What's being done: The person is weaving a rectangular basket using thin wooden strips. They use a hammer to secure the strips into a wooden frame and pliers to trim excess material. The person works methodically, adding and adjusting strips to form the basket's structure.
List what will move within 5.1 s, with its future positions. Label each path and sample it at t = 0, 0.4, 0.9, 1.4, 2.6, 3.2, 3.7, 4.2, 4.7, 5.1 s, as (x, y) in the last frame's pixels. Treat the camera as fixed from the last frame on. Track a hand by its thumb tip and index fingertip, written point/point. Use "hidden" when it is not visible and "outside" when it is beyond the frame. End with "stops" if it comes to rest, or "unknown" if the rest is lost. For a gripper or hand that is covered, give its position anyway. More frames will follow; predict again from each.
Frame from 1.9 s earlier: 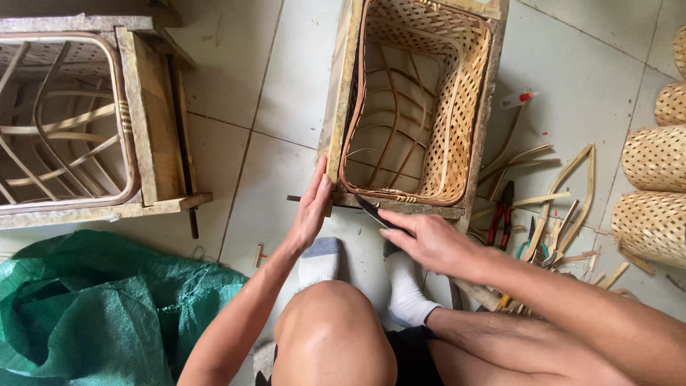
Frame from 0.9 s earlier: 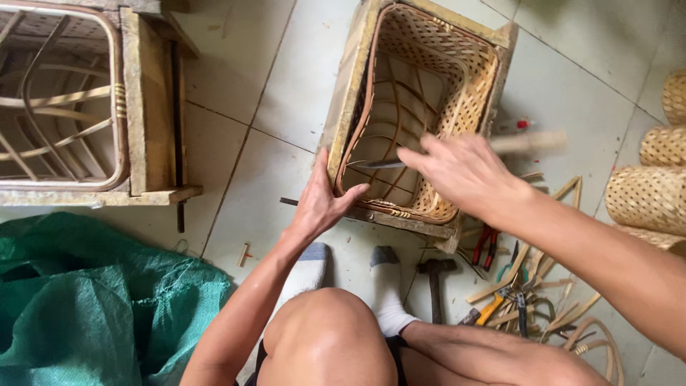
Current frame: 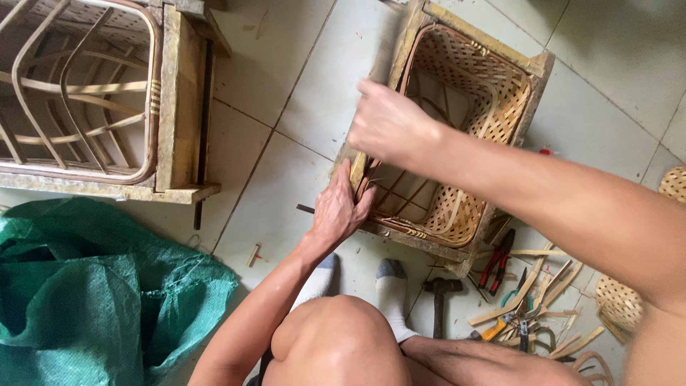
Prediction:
knife with dark blade and long wooden handle: (381, 102) (405, 62) (562, 41) outside outside outside (592, 106) (609, 63) (598, 40) (591, 71)
wooden frame holding a woven basket: (445, 139) (440, 137) (427, 130) (429, 127) (429, 142) (423, 139) (413, 146) (417, 133) stops
left hand: (372, 191)/(342, 159) (358, 187)/(339, 154) (390, 99)/(368, 59) (402, 111)/(376, 51) (389, 112)/(378, 85) (387, 110)/(373, 83) (381, 114)/(368, 94) (481, 62)/(467, 13) (477, 59)/(454, 26) (479, 62)/(453, 34)
right hand: (374, 139)/(390, 143) (390, 71)/(408, 89) (514, 35)/(512, 33) (479, 8)/(481, 8) (487, 9)/(501, 8) (485, 5)/outside (556, 85)/(561, 95) (557, 60)/(557, 65) (556, 49)/(559, 54) (566, 66)/(570, 77)

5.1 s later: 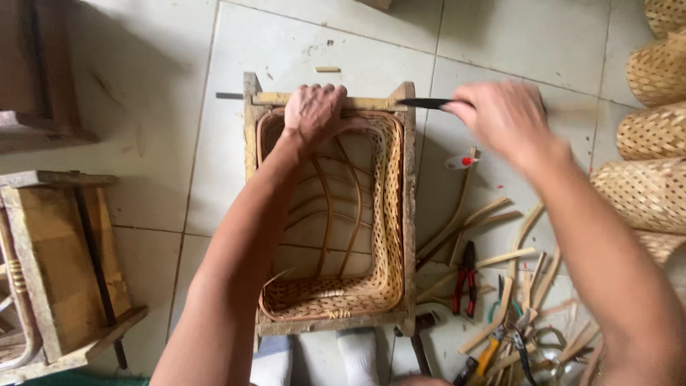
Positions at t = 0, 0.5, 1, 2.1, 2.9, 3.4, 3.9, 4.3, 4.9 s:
knife with dark blade and long wooden handle: (477, 107) (470, 254) (470, 254) (480, 348) (495, 349) (476, 351) (481, 342) (509, 323) (502, 379)
wooden frame holding a woven basket: (331, 211) (332, 213) (336, 212) (336, 231) (345, 219) (345, 219) (346, 227) (344, 226) (349, 237)
left hand: (364, 126)/(332, 101) (410, 226)/(389, 200) (408, 234)/(394, 209) (331, 220)/(325, 187) (279, 222)/(263, 220) (289, 231)/(265, 230) (285, 240)/(271, 241) (278, 238)/(266, 241) (324, 258)/(298, 228)
right hand: (446, 111)/(460, 116) (433, 220)/(429, 222) (430, 225)/(430, 228) (474, 323)/(478, 319) (491, 326)/(491, 321) (469, 328)/(468, 323) (476, 324)/(474, 311) (498, 302)/(495, 286) (484, 351)/(481, 330)

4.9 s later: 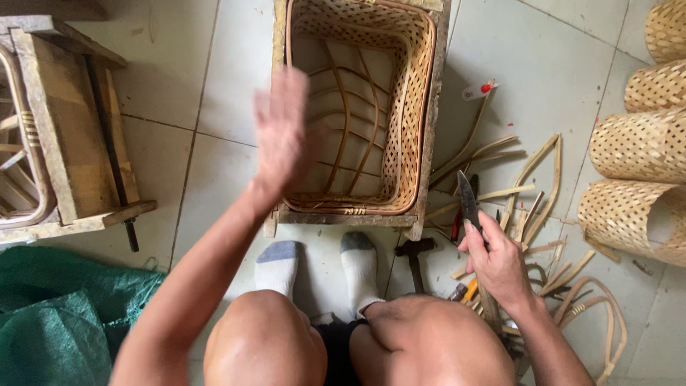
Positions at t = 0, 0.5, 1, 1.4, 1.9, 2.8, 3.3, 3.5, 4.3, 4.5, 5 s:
knife with dark blade and long wooden handle: (479, 252) (481, 248) (472, 172) (495, 150) (477, 250) (450, 252) hidden hidden hidden hidden hidden
wooden frame holding a woven basket: (355, 107) (348, 101) (343, 109) (352, 96) (360, 89) (358, 95) (376, 92) (375, 89) (361, 78) stops
green woven plastic sack: (70, 322) (70, 322) (70, 322) (70, 322) (70, 322) (70, 322) (70, 322) (70, 322) outside outside outside
left hand: (326, 129)/(305, 88) (344, 221)/(345, 200) (303, 125)/(241, 87) (286, 108)/(265, 99) (290, 89)/(272, 82) (355, 222)/(355, 191) (311, 102)/(287, 97) (313, 98)/(295, 95) (105, 348)/(84, 358) (81, 371)/(41, 384) outside
right hand: (467, 226)/(466, 212) (471, 220)/(468, 206) (447, 160)/(441, 144) (479, 134)/(479, 122) (474, 234)/(475, 237) (455, 217)/(465, 200) (418, 175)/(435, 144) (431, 178)/(442, 150) (392, 151)/(394, 138) (387, 158)/(390, 148) (415, 122)/(417, 115)

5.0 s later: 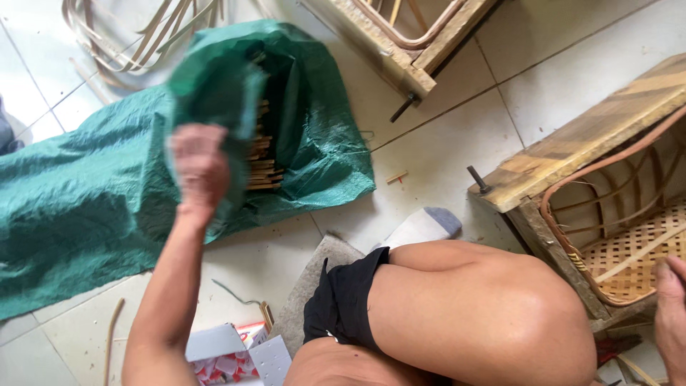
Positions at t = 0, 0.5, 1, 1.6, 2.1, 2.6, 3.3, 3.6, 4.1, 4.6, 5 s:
green woven plastic sack: (177, 172) (169, 168) (176, 165) (185, 166) (280, 81) stops
long pale bamboo strip: hidden hidden hidden hidden (418, 176) (625, 226) (558, 288) (517, 309) outside outside (586, 286)
left hand: (210, 150)/(218, 136) (215, 163)/(218, 157) (253, 184)/(252, 172) (259, 175)/(264, 170) (593, 171)/(584, 167) (455, 192)/(442, 208) (384, 152)/(374, 131) (473, 70)/(447, 7) outside (668, 147)/outside outside
right hand: (665, 280)/(663, 276) (656, 257)/(653, 256) (640, 232)/(639, 224) (644, 246)/(646, 238) (516, 214)/(500, 182) outside outside outside outside outside outside

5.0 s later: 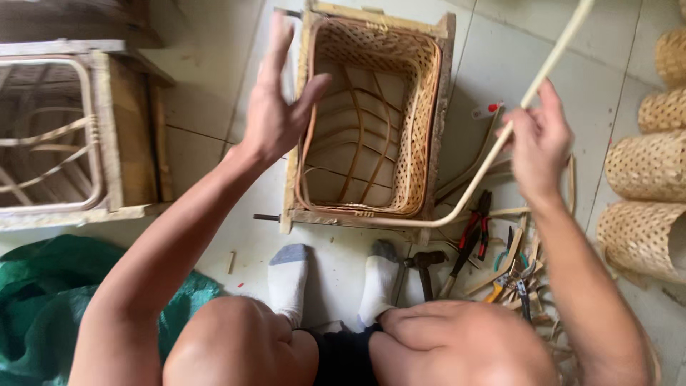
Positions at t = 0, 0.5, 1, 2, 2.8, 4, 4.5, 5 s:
wooden frame holding a woven basket: (370, 118) (370, 118) (370, 118) (369, 140) (367, 140) (361, 145) (357, 144) (349, 152)
long pale bamboo strip: (370, 220) (381, 204) (366, 199) (366, 235) (353, 236) (361, 238) stops
left hand: (315, 80)/(272, 19) (346, 96)/(347, 47) (322, 128)/(302, 77) (347, 233)/(310, 238) (411, 243)/(408, 240) (354, 78)/(348, 74) (372, 72)/(367, 73) (370, 77)/(370, 43)
right hand: (510, 105)/(534, 66) (453, 87)/(465, 64) (419, 109)/(435, 72) (421, 144)/(432, 111) (421, 142)/(433, 113) (401, 146)/(451, 114) (401, 89)/(452, 61) (408, 94)/(434, 73)

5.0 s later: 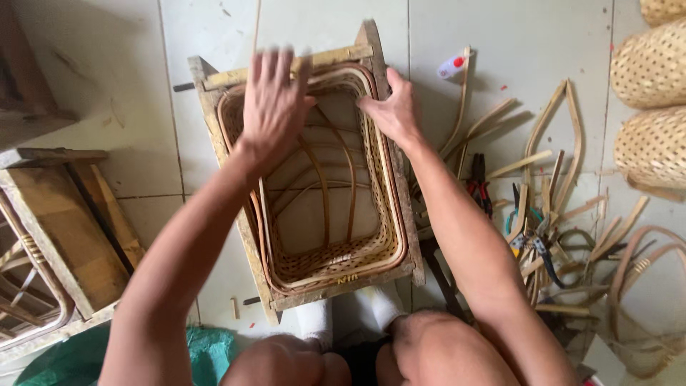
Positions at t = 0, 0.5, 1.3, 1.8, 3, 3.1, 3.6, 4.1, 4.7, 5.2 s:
wooden frame holding a woven basket: (311, 177) (313, 192) (355, 164) (355, 164) (355, 164) (355, 164) (364, 166) stops
long pale bamboo strip: (341, 272) (337, 286) (369, 261) (373, 271) (355, 259) (359, 263) (367, 266) stops
left hand: (310, 96)/(296, 62) (337, 88)/(302, 73) (284, 119)/(271, 76) (280, 126)/(267, 80) (299, 119)/(242, 83) (299, 116)/(228, 81) (286, 103)/(261, 100) (283, 108)/(265, 106) (287, 107)/(264, 106) (289, 106)/(269, 106)
right hand: (361, 99)/(388, 64) (366, 105)/(376, 93) (301, 273)/(306, 259) (305, 278)/(310, 271) (320, 55)/(330, 65) (320, 55)/(328, 63) (315, 59)/(326, 68) (291, 64)/(289, 55) (301, 168)/(322, 181) (287, 205)/(310, 219)

